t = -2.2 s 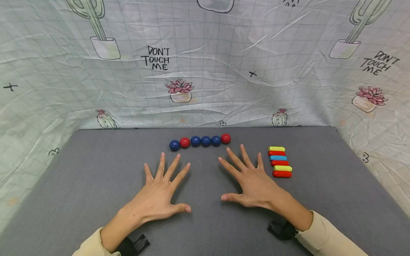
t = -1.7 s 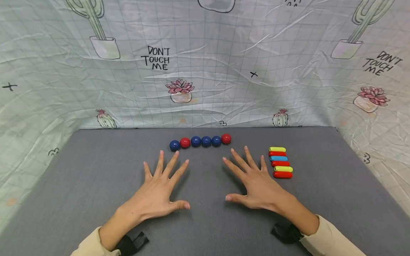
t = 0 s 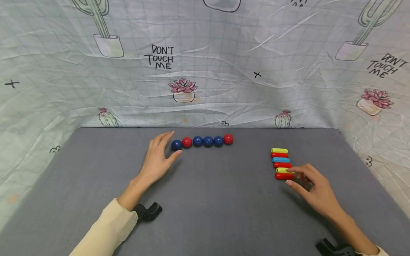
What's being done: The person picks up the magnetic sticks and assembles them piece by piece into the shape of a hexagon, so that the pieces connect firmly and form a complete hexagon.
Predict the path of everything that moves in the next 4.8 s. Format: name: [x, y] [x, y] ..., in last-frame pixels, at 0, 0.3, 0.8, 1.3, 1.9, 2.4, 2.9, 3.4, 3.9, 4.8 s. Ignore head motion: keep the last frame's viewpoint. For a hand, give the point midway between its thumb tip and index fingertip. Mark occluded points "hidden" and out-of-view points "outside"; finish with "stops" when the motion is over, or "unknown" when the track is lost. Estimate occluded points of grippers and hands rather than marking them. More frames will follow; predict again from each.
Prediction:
blue magnetic ball: [177, 145] [177, 145] [177, 145] [177, 146] [178, 148] [179, 152] [182, 153] [185, 155] [193, 157] [207, 170]
red magnetic stick: [284, 176] [284, 176] [284, 176] [285, 176] [285, 178] [284, 179] [283, 178] [266, 168] [249, 164] [225, 166]
left hand: [176, 143] [177, 146] [177, 148] [177, 148] [178, 150] [181, 154] [184, 154] [185, 157] [192, 159] [207, 171]
right hand: [287, 179] [288, 182] [288, 180] [287, 179] [287, 181] [285, 181] [284, 181] [266, 171] [246, 165] [223, 168]

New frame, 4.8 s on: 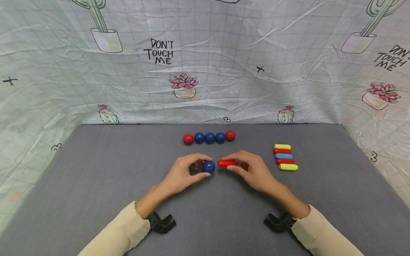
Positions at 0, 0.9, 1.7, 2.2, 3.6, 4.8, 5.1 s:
blue magnetic ball: [209, 167] [208, 169] [200, 170] [196, 168] stops
red magnetic stick: [227, 164] [224, 168] [216, 166] [211, 163] stops
right hand: [225, 165] [222, 168] [215, 165] [218, 157] [229, 140] [232, 142] [234, 143]

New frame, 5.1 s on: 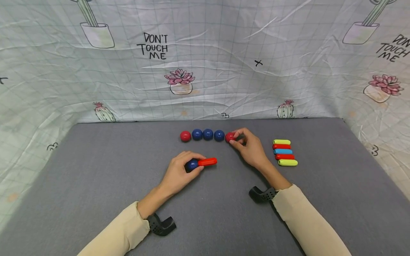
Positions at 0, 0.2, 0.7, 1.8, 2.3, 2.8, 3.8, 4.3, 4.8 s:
red magnetic ball: [231, 137] [231, 138] [233, 135] [225, 153] [221, 157] [221, 158] [220, 157] [220, 157] [218, 159]
right hand: [232, 140] [232, 139] [233, 135] [223, 151] [218, 156] stops

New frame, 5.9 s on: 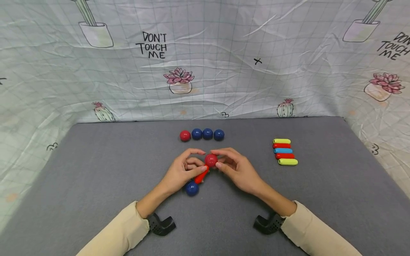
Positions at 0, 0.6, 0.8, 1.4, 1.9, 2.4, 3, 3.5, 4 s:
red magnetic ball: [211, 161] [204, 156] stops
left hand: [203, 162] [200, 158] [200, 157] [201, 157] stops
right hand: [213, 159] [246, 162] [266, 162] [289, 164] stops

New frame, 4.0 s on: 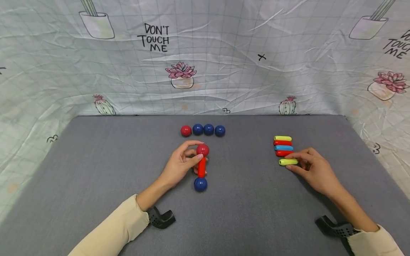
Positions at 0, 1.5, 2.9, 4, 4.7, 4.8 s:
red magnetic ball: [202, 150] [203, 151] [203, 151] [200, 151] [191, 156] [191, 157]
yellow magnetic stick: [288, 162] [248, 150] [219, 148] [215, 147] [205, 147] [205, 147]
right hand: [288, 164] [246, 153] [215, 149] [212, 148] [202, 148] [202, 148]

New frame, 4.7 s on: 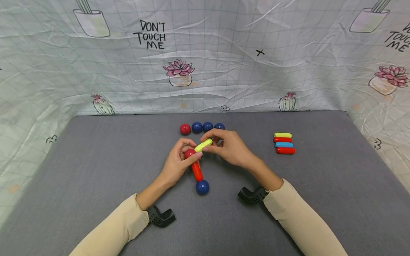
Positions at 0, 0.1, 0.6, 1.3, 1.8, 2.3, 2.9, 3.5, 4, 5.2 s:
right hand: [201, 146] [201, 146] [212, 132] [221, 128] [220, 130] [218, 132] [220, 132] [221, 133] [224, 133] [214, 133]

